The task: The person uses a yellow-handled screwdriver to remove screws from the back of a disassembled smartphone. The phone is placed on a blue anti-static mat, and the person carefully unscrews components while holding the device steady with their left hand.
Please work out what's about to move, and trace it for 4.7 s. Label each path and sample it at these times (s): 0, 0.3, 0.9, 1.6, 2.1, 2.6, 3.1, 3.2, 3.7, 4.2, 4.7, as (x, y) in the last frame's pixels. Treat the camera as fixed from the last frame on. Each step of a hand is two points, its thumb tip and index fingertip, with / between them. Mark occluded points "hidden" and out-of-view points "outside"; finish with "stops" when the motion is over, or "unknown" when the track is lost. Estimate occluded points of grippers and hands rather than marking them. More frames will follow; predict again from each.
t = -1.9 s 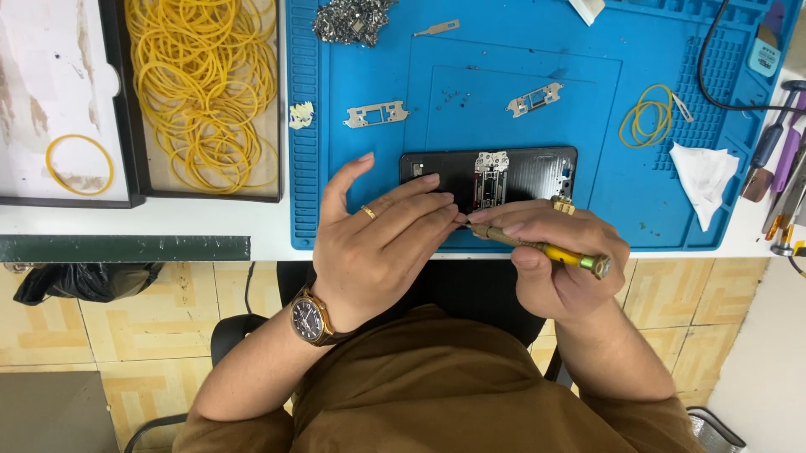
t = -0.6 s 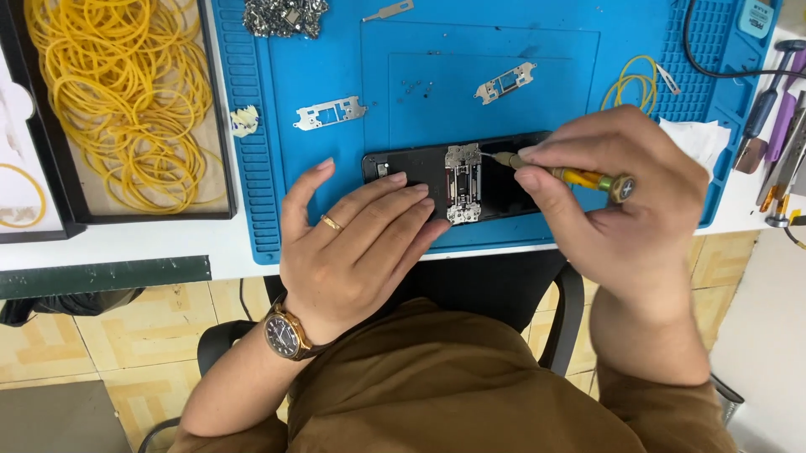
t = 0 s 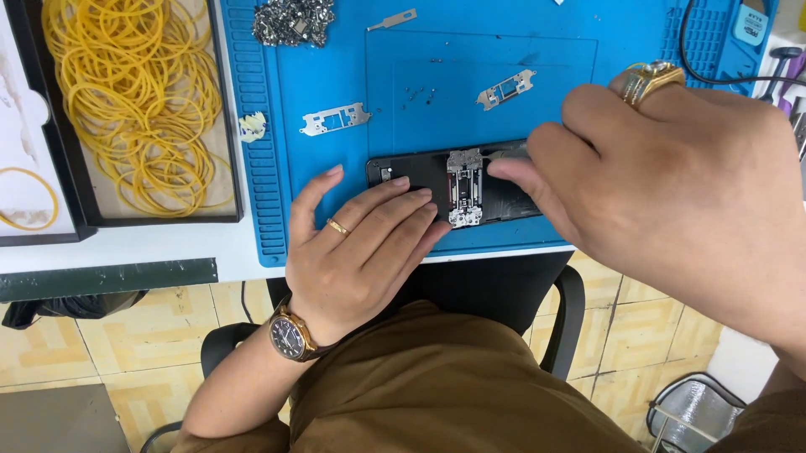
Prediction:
yellow-handled screwdriver: (519, 154) (506, 156) (503, 160) (511, 179) (578, 118) (516, 108) (567, 203) (551, 218) (529, 229) stops
left hand: (446, 215)/(430, 214) (445, 215)/(430, 215) (461, 248)/(452, 206) (461, 244)/(456, 208) (465, 242)/(459, 205) (457, 240)/(450, 209) (447, 223)/(435, 212) (449, 222)/(436, 211) (434, 223)/(434, 225) (423, 223)/(432, 225) (450, 240)/(435, 217)
right hand: (494, 167)/(594, 181) (517, 152)/(575, 169) (495, 170)/(567, 168) (508, 187)/(550, 200) (533, 105)/(547, 95) (485, 105)/(492, 93) (557, 209)/(535, 185) (543, 227)/(524, 201) (513, 236)/(493, 213) stops

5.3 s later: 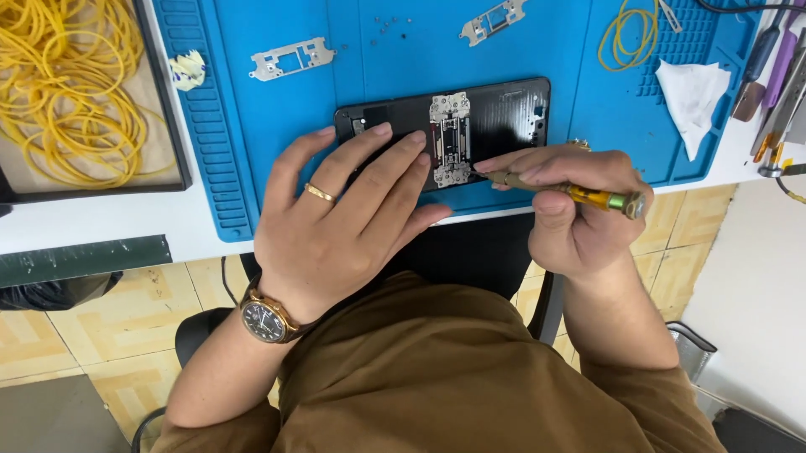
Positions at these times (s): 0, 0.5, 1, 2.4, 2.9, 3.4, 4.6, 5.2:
yellow-handled screwdriver: (560, 190) (545, 205) (503, 190) (478, 185) hidden hidden (524, 171) (544, 195)
left hand: (457, 196)/(423, 158) (459, 195)/(426, 154) (448, 197)/(423, 157) (438, 195)/(421, 158) (438, 194)/(420, 158) (437, 188)/(419, 155) (408, 171)/(413, 174) (441, 187)/(416, 163)
right hand: (550, 191)/(529, 173) (497, 214)/(512, 184) (492, 212)/(572, 212) (496, 236)/(512, 191) unknown

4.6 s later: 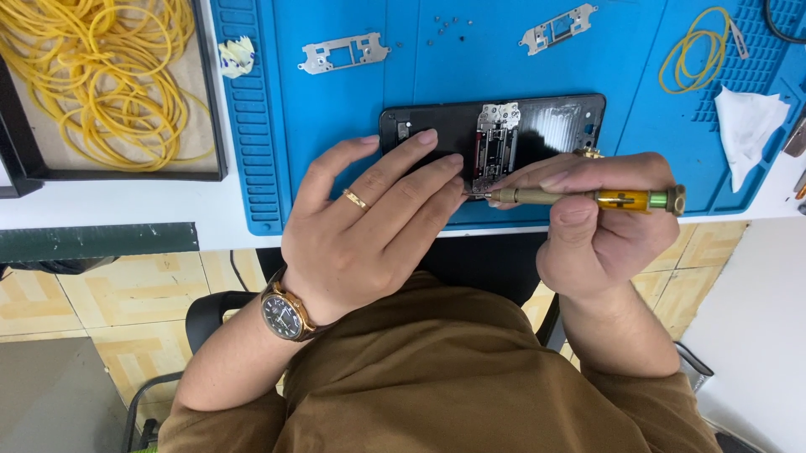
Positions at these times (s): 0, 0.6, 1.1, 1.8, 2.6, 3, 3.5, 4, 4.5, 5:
yellow-handled screwdriver: (579, 199) (592, 223) (574, 226) (528, 210) (522, 213) outside outside (740, 156) (609, 204) (595, 212)
left hand: (455, 185)/(458, 188) (486, 204)/(461, 176) (486, 206)/(461, 180) (477, 222)/(461, 189) (491, 236)/(477, 185) (491, 240)/(494, 194) (492, 234)/(497, 190) (484, 211)/(474, 193) (484, 199)/(472, 190) (483, 201)/(468, 194)
right hand: (574, 203)/(558, 177) (576, 230)/(573, 202) (523, 232)/(554, 194) (517, 247)/(591, 237) (588, 220)/(560, 235) outside outside (721, 157)/(704, 117) (607, 206)/(603, 202) (574, 206)/(580, 215)

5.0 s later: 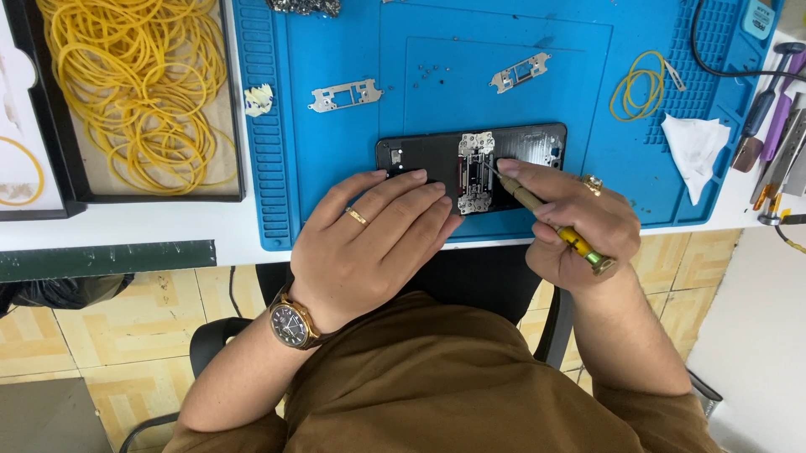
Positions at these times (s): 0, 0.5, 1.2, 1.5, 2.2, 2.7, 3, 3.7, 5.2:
yellow-handled screwdriver: (554, 221) (563, 240) (554, 259) (557, 255) (559, 232) (510, 214) (515, 219) (516, 217) (564, 178)
right hand: (536, 216)/(543, 225) (562, 247)/(559, 236) (537, 262)/(549, 262) (537, 262)/(547, 250) (572, 246)/(511, 227) (517, 235)/(554, 231) (562, 218)/(562, 233) (513, 241)/(586, 250) (569, 181)/(557, 159)

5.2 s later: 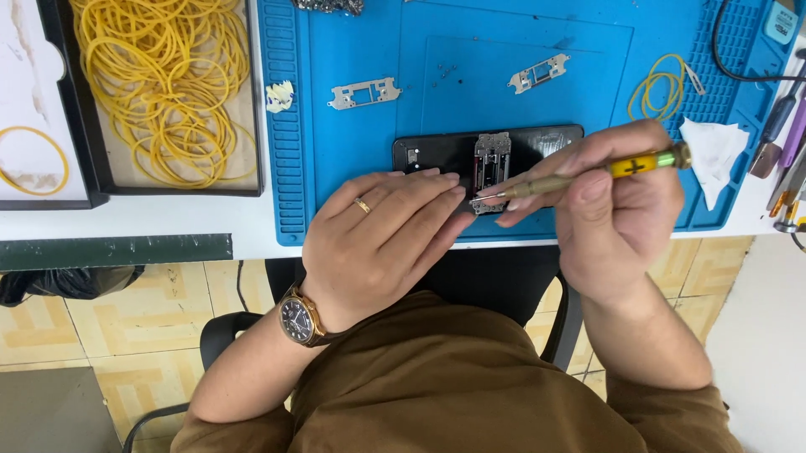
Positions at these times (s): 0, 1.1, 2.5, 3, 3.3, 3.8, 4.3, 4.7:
yellow-handled screwdriver: (586, 176) (562, 211) (591, 237) (578, 246) (528, 230) (530, 229) (525, 224) (525, 224)
left hand: (471, 209)/(460, 191) (459, 206)/(458, 206) (476, 214)/(467, 193) (474, 219)/(467, 201) (468, 226)/(460, 207) (464, 230)/(454, 211) stops
right hand: (593, 179)/(578, 157) (562, 218)/(551, 193) (578, 245)/(567, 225) (535, 251)/(557, 227) (555, 233)/(544, 238) (524, 252)/(600, 265) (560, 226)/(580, 249) (513, 245)/(601, 268)

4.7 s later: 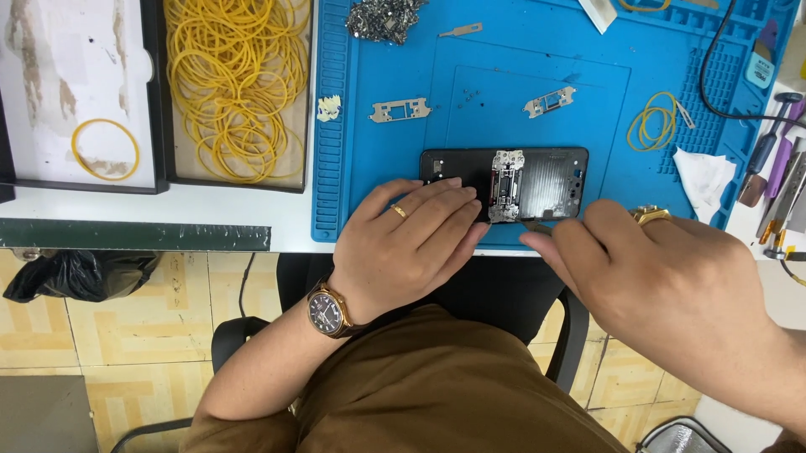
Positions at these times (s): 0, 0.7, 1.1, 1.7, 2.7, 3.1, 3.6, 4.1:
yellow-handled screwdriver: (539, 226) (544, 226) (633, 156) (686, 33) (700, 70) (681, 79) (663, 76) (652, 86)
left hand: (486, 221)/(476, 208) (489, 221)/(480, 208) (492, 222)/(484, 209) (508, 240)/(505, 208) outside (542, 222)/(531, 153) (519, 207)/(510, 163) (527, 201)/(515, 164)
right hand: (527, 246)/(608, 265) (538, 243)/(603, 257) (601, 176)/(621, 138) (643, 40)/(654, 21) (665, 77)/(691, 55) (649, 85)/(654, 65) (634, 80)/(631, 63) (615, 91)/(628, 70)

